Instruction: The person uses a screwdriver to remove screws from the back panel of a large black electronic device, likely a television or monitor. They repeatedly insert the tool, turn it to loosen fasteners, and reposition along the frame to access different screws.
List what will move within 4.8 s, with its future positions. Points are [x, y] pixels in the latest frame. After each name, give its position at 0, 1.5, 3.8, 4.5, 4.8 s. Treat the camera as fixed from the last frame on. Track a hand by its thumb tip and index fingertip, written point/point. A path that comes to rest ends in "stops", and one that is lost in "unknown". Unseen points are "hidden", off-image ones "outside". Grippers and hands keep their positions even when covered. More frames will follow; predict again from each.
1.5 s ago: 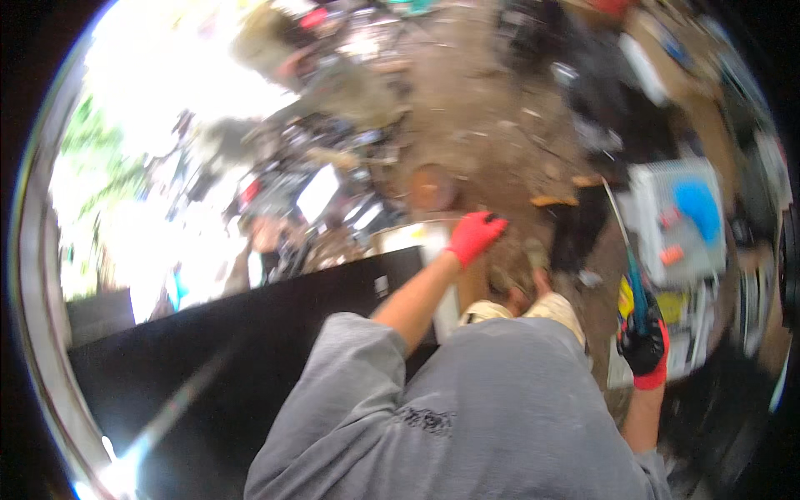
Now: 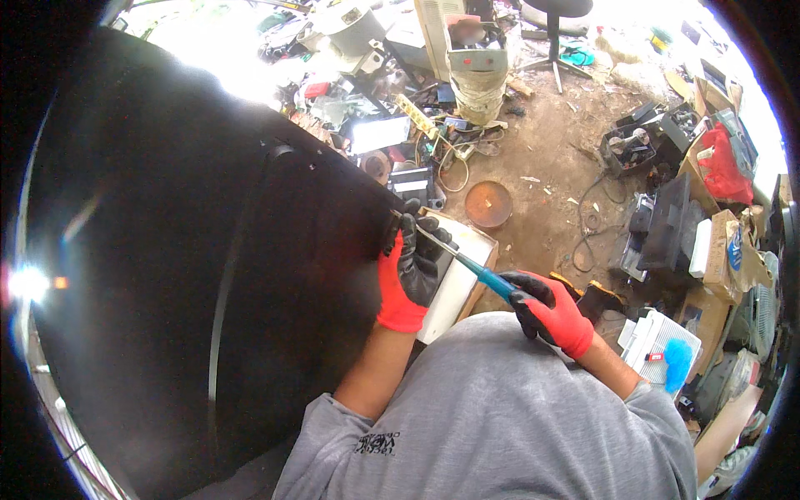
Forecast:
blue-handled screwdriver: [478, 270] [463, 258] [460, 243] [466, 254] [464, 254]
large black flat-screen television: [200, 269] [213, 266] hidden [210, 282] [210, 282]
right hand: [517, 301]/[500, 280] [514, 277]/[489, 279] [501, 283]/[501, 255] [510, 292]/[498, 279] [525, 281]/[499, 280]

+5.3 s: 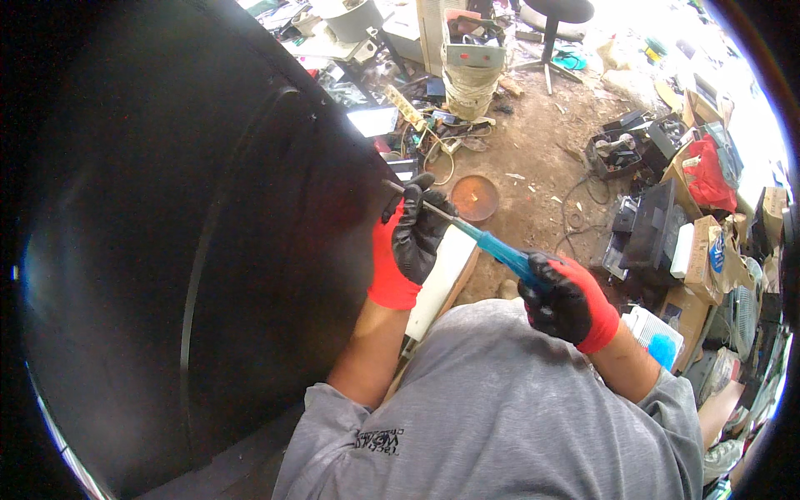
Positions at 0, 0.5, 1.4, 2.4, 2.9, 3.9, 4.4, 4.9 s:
blue-handled screwdriver: [476, 235] [480, 231] [480, 233] [489, 239] [497, 246] [500, 253] [507, 251] [583, 294]
left hand: [407, 193]/[424, 181] [408, 190]/[425, 178] [405, 186]/[426, 175] [417, 199]/[433, 188] [423, 200]/[439, 186] [423, 207]/[431, 188] [410, 199]/[422, 188] [500, 227]/[501, 218]
right hand: [531, 276]/[527, 244] [530, 285]/[530, 246] [526, 287]/[527, 253] [540, 287]/[543, 247] [547, 285]/[541, 260] [549, 293]/[537, 276] [545, 297]/[553, 259] [590, 319]/[581, 311]

